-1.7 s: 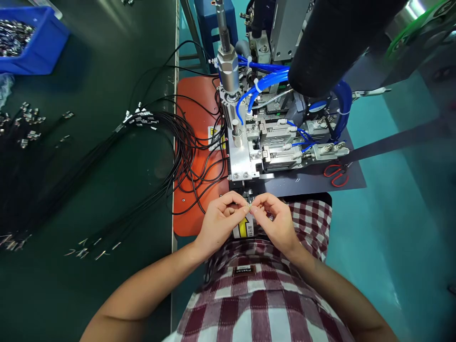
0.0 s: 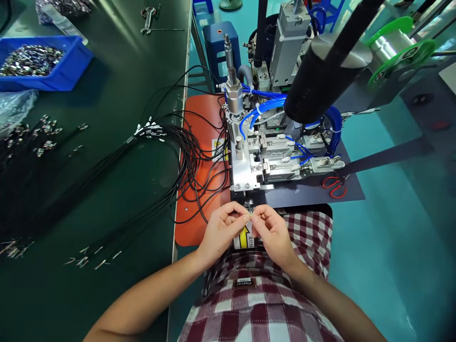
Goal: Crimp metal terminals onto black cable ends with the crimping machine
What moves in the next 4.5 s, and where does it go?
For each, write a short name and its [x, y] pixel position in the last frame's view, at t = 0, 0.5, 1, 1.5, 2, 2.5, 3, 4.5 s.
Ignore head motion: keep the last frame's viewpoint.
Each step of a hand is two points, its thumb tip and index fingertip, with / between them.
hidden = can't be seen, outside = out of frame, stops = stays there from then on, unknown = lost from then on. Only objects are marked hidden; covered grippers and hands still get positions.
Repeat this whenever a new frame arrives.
black cable with stripped end: [250, 216] [251, 216] [252, 215] [251, 215] [250, 204] stops
left hand: [251, 216]/[247, 219] [252, 215]/[248, 219] [250, 219]/[252, 219] [253, 215]/[249, 216] [239, 207]/[247, 205] [237, 209]/[244, 202] [241, 211]/[247, 203] [241, 209]/[248, 203]
right hand: [252, 215]/[253, 220] [257, 213]/[254, 212] [254, 214]/[256, 221] [253, 213]/[256, 221] [257, 201]/[260, 208] [255, 200]/[257, 206] stops

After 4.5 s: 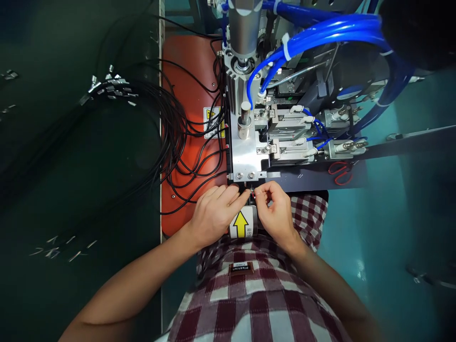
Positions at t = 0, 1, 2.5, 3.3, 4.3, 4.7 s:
left hand: [241, 200]/[249, 192] [240, 198]/[247, 191] [238, 202]/[247, 192] [238, 200]/[248, 192] [220, 214]/[221, 193] [219, 212]/[220, 191]
right hand: [258, 188]/[258, 195] [253, 187]/[253, 192] [257, 190]/[257, 198] [257, 185]/[256, 195] [258, 184]/[256, 194] [283, 188]/[273, 196]

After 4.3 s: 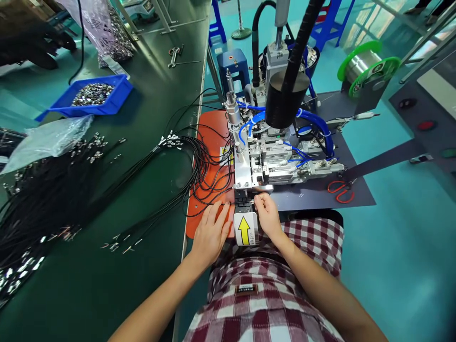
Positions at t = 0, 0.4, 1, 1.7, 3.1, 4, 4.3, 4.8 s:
black cable with stripped end: hidden hidden hidden [199, 217] [254, 213] stops
left hand: [228, 221]/[229, 204] [228, 219]/[228, 203] [195, 206]/[200, 198] [193, 221]/[211, 219] [253, 215]/[255, 217] [251, 212]/[259, 213] [251, 213]/[259, 215] [252, 214]/[258, 220]
right hand: [257, 196]/[257, 205] [278, 200]/[272, 209] [292, 203]/[288, 211] [277, 208]/[275, 221] [259, 213]/[258, 206] [258, 201]/[260, 208] [260, 204]/[259, 209] [258, 209]/[259, 211]

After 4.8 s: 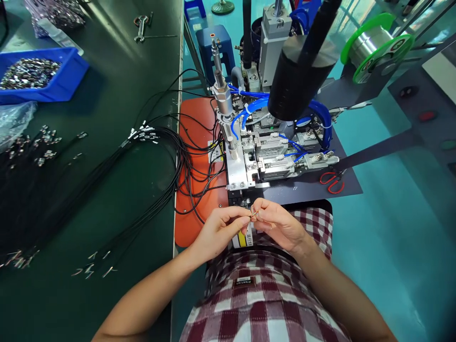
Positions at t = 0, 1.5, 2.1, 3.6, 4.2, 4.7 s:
left hand: [251, 218]/[257, 223] [250, 215]/[252, 219] [248, 209]/[249, 215] [252, 214]/[249, 221] stops
right hand: [257, 212]/[257, 214] [256, 209]/[257, 214] [250, 216]/[251, 223] [256, 212]/[256, 214] [255, 213]/[256, 216] [251, 216]/[254, 218]

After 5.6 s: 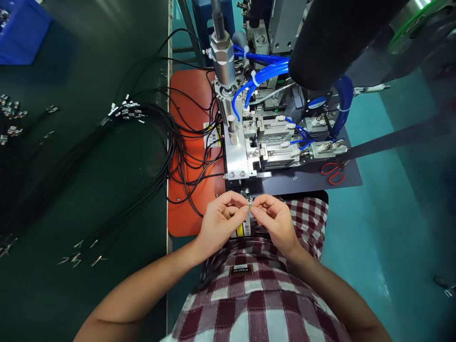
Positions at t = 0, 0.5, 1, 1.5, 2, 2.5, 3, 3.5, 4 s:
right hand: [251, 207]/[253, 210] [257, 203]/[256, 205] [252, 207]/[255, 210] [250, 209]/[253, 211] [251, 210]/[254, 216] [251, 212]/[253, 217] [250, 214]/[252, 219] [253, 209]/[254, 215] [254, 208]/[252, 208]

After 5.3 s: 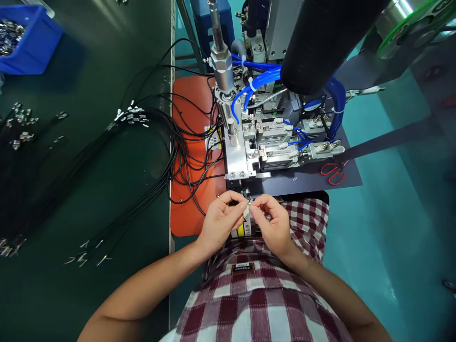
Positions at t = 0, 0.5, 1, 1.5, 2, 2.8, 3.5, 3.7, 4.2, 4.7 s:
black cable with stripped end: [247, 204] [251, 208] [248, 205] [250, 205] [249, 205] [252, 209] [245, 190] stops
left hand: [247, 202]/[245, 205] [252, 208]/[249, 209] [251, 205]/[247, 209] [250, 206]/[247, 207] [250, 203]/[246, 207] [254, 210]/[248, 212] [233, 195]/[243, 191] stops
right hand: [252, 207]/[252, 211] [253, 207]/[255, 212] [251, 205]/[252, 205] [252, 203]/[255, 211] [253, 206]/[255, 212] [253, 206]/[256, 213] [250, 188]/[252, 193] stops

